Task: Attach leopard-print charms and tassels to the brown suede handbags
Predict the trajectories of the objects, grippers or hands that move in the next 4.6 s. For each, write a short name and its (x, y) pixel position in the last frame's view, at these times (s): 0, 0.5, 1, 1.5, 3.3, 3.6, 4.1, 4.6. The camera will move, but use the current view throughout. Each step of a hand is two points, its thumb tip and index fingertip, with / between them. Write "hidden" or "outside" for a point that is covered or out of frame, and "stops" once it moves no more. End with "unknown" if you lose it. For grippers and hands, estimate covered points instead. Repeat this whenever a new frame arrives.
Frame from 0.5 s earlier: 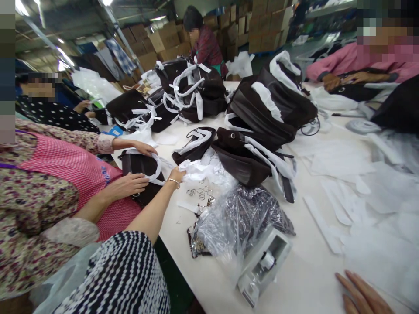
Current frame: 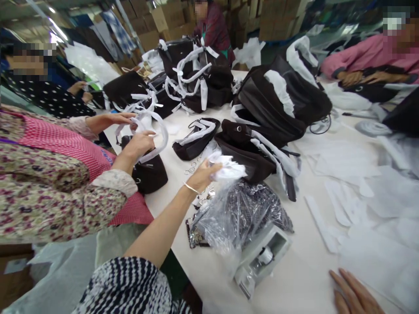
bunch of white wrapping papers: (227, 167) (306, 251) (214, 202) (204, 185) (197, 183) (203, 188) (253, 227) (331, 288)
left hand: (223, 165)/(222, 159) (292, 229)/(292, 227) (204, 179)/(204, 184) (192, 184)/(190, 187) (194, 191)/(195, 192) (200, 196)/(200, 196) (190, 205)/(192, 201) (198, 238)/(196, 232)

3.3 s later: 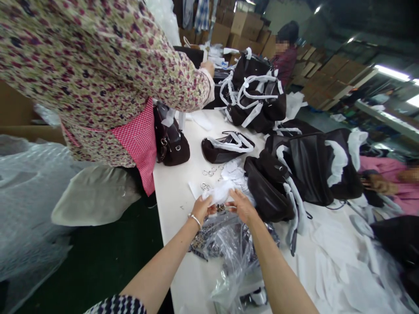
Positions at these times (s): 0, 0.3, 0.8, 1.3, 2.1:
bunch of white wrapping papers: (221, 192) (222, 199) (253, 261) outside hidden
left hand: (214, 197)/(212, 197) (216, 205)/(215, 204) (210, 210)/(212, 206) (194, 243)/(195, 236) (192, 237)/(193, 226)

